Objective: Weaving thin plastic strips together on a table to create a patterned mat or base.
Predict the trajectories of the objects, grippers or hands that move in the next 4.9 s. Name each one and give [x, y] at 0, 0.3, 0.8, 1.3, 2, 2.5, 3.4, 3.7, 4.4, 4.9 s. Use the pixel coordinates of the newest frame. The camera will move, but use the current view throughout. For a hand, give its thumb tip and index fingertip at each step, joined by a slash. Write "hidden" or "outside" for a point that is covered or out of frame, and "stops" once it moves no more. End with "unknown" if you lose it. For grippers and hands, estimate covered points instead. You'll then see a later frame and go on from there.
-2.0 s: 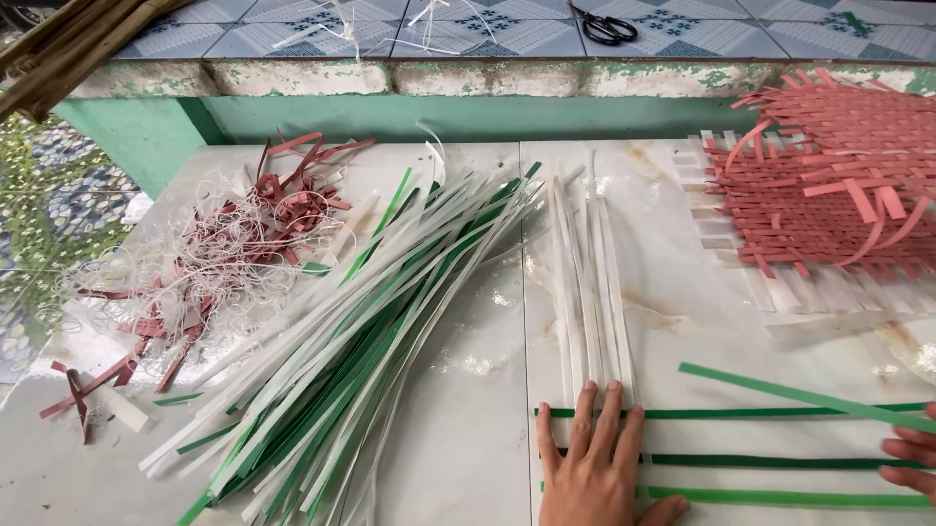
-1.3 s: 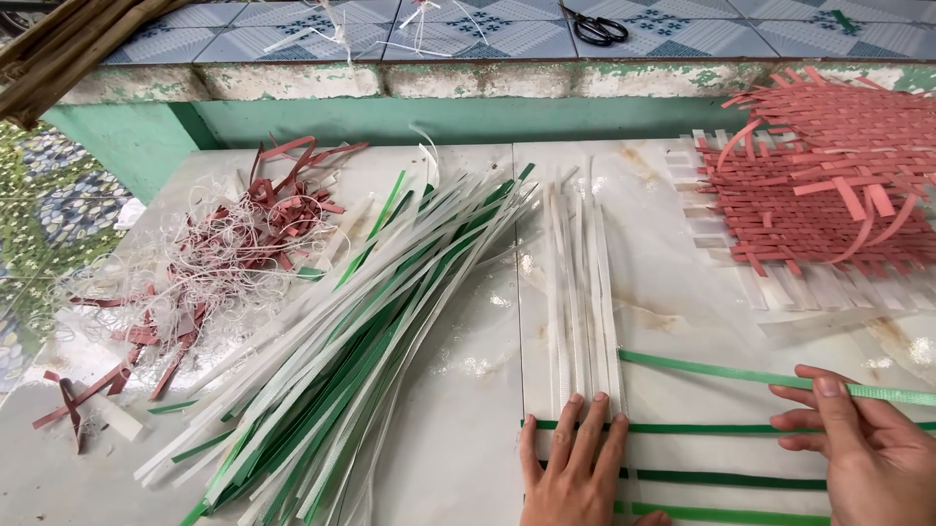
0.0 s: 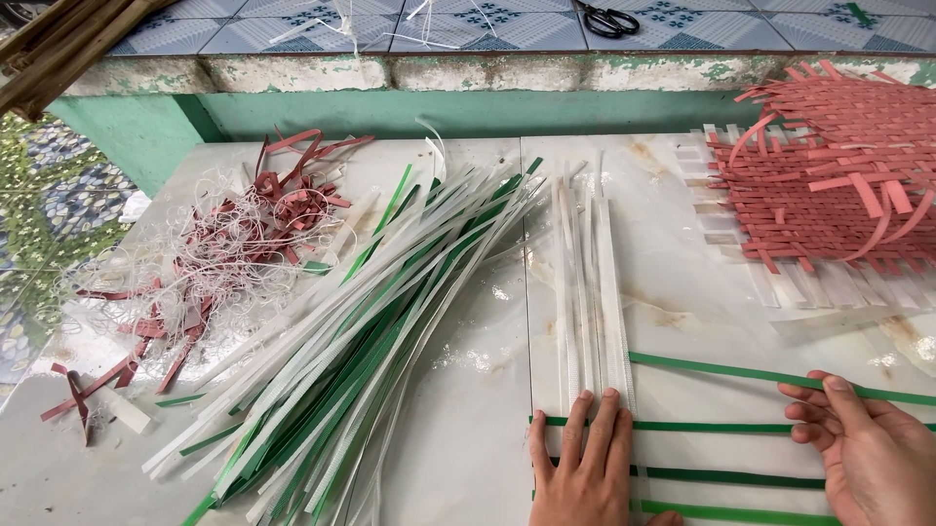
green plastic strip: [797, 380] [789, 379] [791, 373] [785, 345] [784, 348] [780, 347] [768, 335] stops
right hand: [831, 377]/[807, 383] [830, 376]/[808, 382] [720, 360]/[705, 366] [656, 351]/[669, 353] [673, 353]/[692, 354] [670, 347]/[697, 351] [652, 344]/[686, 342] [652, 342]/[689, 343] [649, 335]/[670, 341] [669, 324]/[661, 342]

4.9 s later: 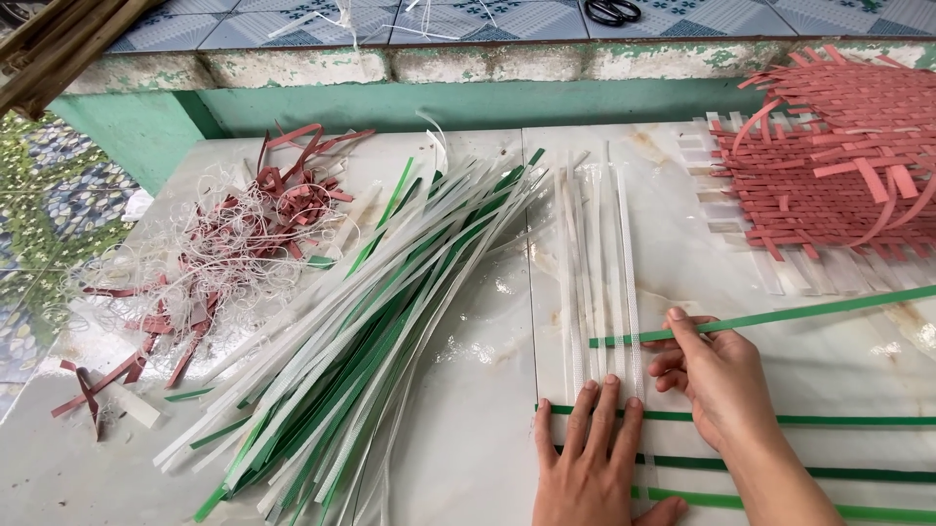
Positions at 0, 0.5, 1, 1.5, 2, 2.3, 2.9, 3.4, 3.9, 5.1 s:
green plastic strip: [768, 317] [769, 322] [762, 321] [759, 321] [762, 325] [759, 323] [756, 323] [756, 325] [747, 324] [740, 358]
right hand: [672, 312]/[665, 331] [672, 320]/[665, 326] [672, 317]/[664, 324] [675, 318]/[668, 325] [677, 318]/[667, 326] [674, 319]/[666, 327] [660, 327]/[676, 331] [662, 325]/[685, 330] [654, 321]/[679, 326] [665, 367]/[684, 375]

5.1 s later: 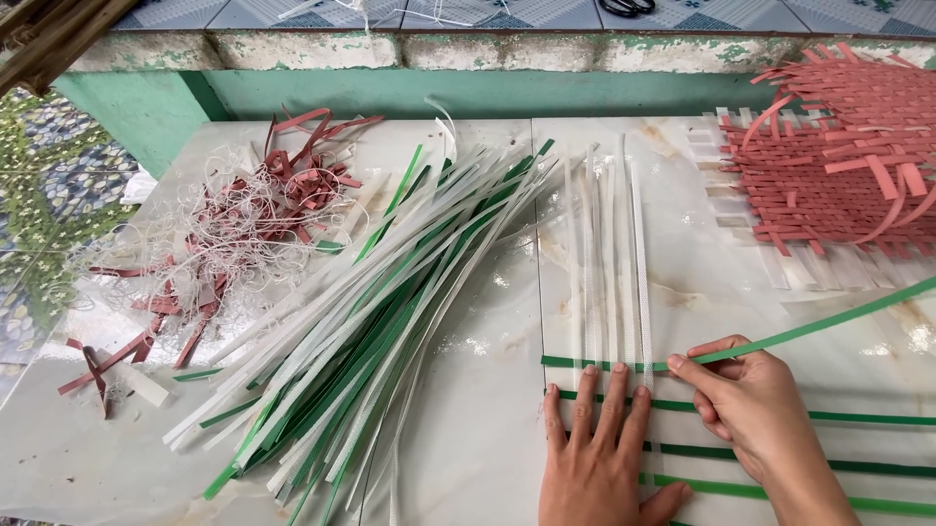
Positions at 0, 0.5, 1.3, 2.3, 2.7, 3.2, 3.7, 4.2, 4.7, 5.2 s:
green plastic strip: [746, 348] [743, 362] [753, 387] [772, 372] [771, 371] [775, 364] [780, 360] [773, 354] [771, 337] [771, 344]
thin green plastic strip: [815, 416] [815, 416] [815, 416] [815, 416] [815, 416] [849, 384] [857, 386] [852, 381] [832, 365] [831, 367]
dark green plastic strip: [727, 454] [727, 454] [727, 454] [727, 454] [727, 454] [929, 431] [798, 430] [796, 426] [901, 410] [898, 413]
lime green plastic strip: [758, 492] [758, 492] [758, 492] [758, 492] [758, 492] [810, 461] [809, 463] [798, 458] [768, 440] [776, 443]
green plastic strip: hidden hidden [725, 522] [725, 522] [683, 516] [709, 514] [805, 510] [792, 497] [772, 477] [775, 472]
set of translucent white strips: [610, 329] [610, 329] [610, 329] [610, 329] [612, 332] [610, 335] [611, 337] [606, 337] [585, 331] [593, 334]
left hand: [690, 489]/[644, 386] [689, 485]/[642, 388] [692, 481]/[644, 387] [641, 416]/[604, 353] [604, 516]/[581, 347] [597, 513]/[575, 339] [593, 504]/[583, 365] [593, 502]/[587, 390] [567, 486]/[562, 378] [570, 492]/[566, 381]
right hand: [671, 355]/[690, 363] [765, 350]/[743, 379] [670, 419]/[672, 371] [664, 442]/[677, 350] outside/[675, 357] outside/[671, 351] [682, 519]/[666, 345] [684, 510]/[666, 341] [655, 496]/[642, 328] [657, 495]/[653, 336]

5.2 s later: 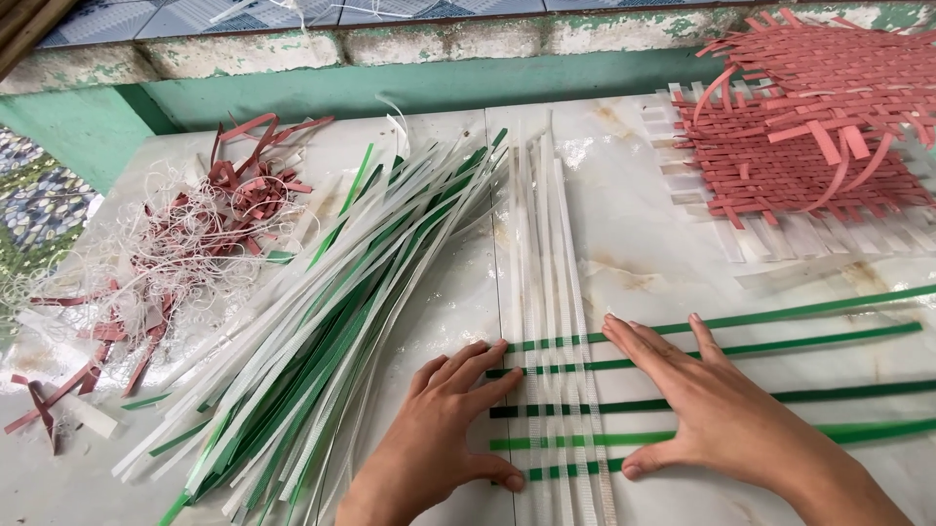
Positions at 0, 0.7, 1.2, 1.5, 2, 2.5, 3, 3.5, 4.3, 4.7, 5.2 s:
green plastic strip: [720, 321] [740, 335] [719, 313] [703, 305] [688, 299] [712, 314] [729, 326] [733, 322] [748, 317] [722, 297] [720, 293]
thin green plastic strip: [728, 351] [768, 378] [743, 353] [720, 350] [705, 340] [726, 349] [743, 363] [745, 366] [736, 366] [718, 343] [712, 340]
dark green plastic strip: [778, 397] [700, 427] [682, 408] [791, 401] [772, 390] [798, 403] [676, 415] [688, 419] [796, 426] [766, 398] [744, 398]
lime green plastic strip: [667, 437] [680, 461] [666, 440] [639, 433] [821, 428] [657, 434] [675, 447] [686, 450] [780, 458] [762, 426] [755, 424]
green plastic strip: [702, 457] [758, 500] [743, 473] [731, 470] [713, 454] [738, 476] [752, 510] [752, 516] [747, 516] [744, 477] [751, 482]
set of translucent white strips: [551, 324] [570, 332] [560, 326] [541, 318] [533, 314] [544, 319] [556, 327] stops
left hand: [528, 488]/[522, 375] [550, 490]/[543, 384] [541, 476]/[533, 376] [514, 461]/[512, 364] [504, 454]/[503, 357] [524, 463]/[516, 364] [535, 466]/[529, 372] stops
right hand: [623, 480]/[607, 322] [653, 509]/[626, 330] [644, 489]/[616, 315] [611, 485]/[588, 306] [601, 474]/[578, 300] [624, 486]/[597, 311] [635, 506]/[611, 325] [632, 500]/[619, 325] outside [887, 499]/[880, 473] [695, 490]/[726, 384]

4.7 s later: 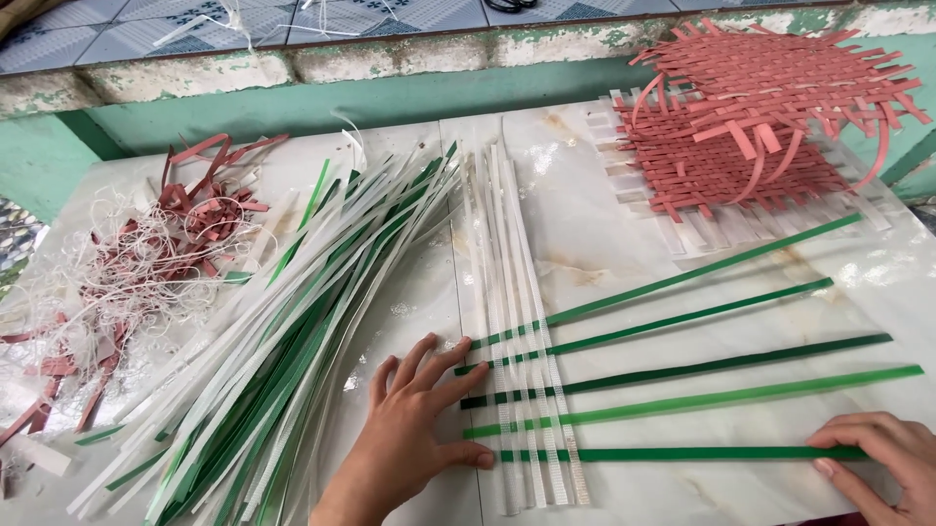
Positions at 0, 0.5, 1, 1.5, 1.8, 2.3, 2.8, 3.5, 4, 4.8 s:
green plastic strip: [658, 285] [655, 281] [651, 284] [664, 311] [668, 320] [661, 320] [669, 338] [671, 345] stops
thin green plastic strip: [646, 327] [644, 323] [646, 322] [664, 330] [679, 331] [675, 332] [680, 348] [686, 363] stops
dark green plastic strip: [677, 371] [666, 370] [694, 363] [692, 369] [697, 369] [698, 369] [703, 377] [701, 379] [708, 379] [700, 383]
lime green plastic strip: [695, 400] [689, 398] [709, 393] [715, 396] [716, 396] [719, 394] [727, 405] [725, 408] [728, 409] [726, 417]
green plastic strip: [699, 453] [695, 454] [695, 454] [765, 451] [762, 451] [759, 431] [745, 423] [742, 426] [741, 420] [712, 397]
left hand: [496, 459]/[488, 370] [496, 460]/[489, 372] [494, 463]/[487, 372] [495, 464]/[488, 375] [497, 466]/[489, 373] [498, 463]/[491, 375] [500, 454]/[486, 366] [497, 444]/[486, 362] [495, 442]/[491, 385] [489, 421]/[494, 379]
right hand: [822, 460]/[815, 437] [648, 468]/[668, 366] [571, 418]/[590, 306] [579, 473]/[583, 334] [569, 456]/[579, 332] [584, 468]/[578, 333] [584, 453]/[582, 341] [586, 448]/[575, 354] [589, 444]/[578, 371] [590, 440]/[572, 370]

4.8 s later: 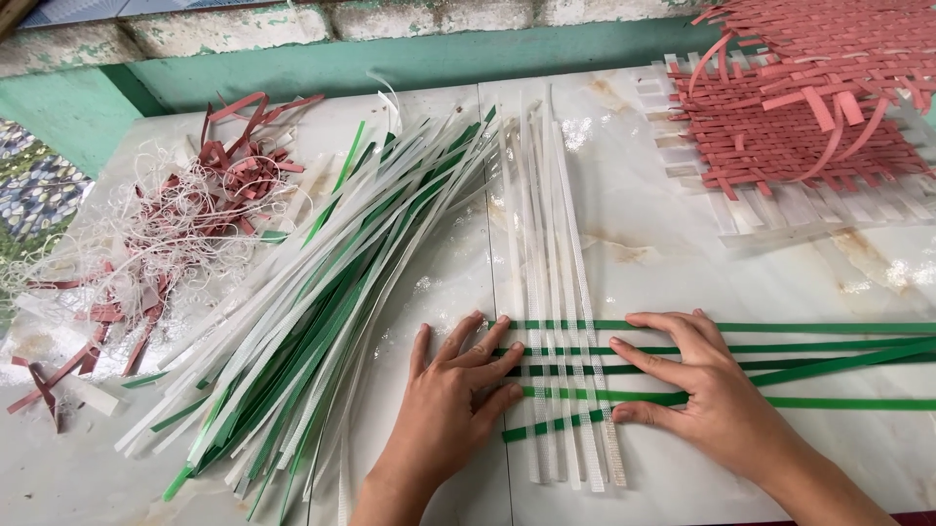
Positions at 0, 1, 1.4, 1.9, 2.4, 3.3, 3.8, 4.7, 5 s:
green plastic strip: [717, 327] [721, 329] [713, 326] [712, 328] [721, 328] [717, 311] [712, 305] [715, 289] [727, 291]
lime green plastic strip: [774, 402] [782, 406] [775, 400] [775, 398] [695, 397] [677, 406] [670, 412] [680, 403] [688, 404]
green plastic strip: [758, 381] [807, 436] [784, 411] [785, 409] [702, 413] [688, 426] [687, 442] [689, 417] [694, 418]
left hand: [518, 390]/[524, 348] [518, 401]/[524, 346] [519, 400]/[523, 347] [521, 400]/[522, 354] [541, 416]/[534, 344] [529, 447]/[519, 338] [518, 430]/[524, 357] [524, 394]/[524, 359] [528, 391]/[525, 359]

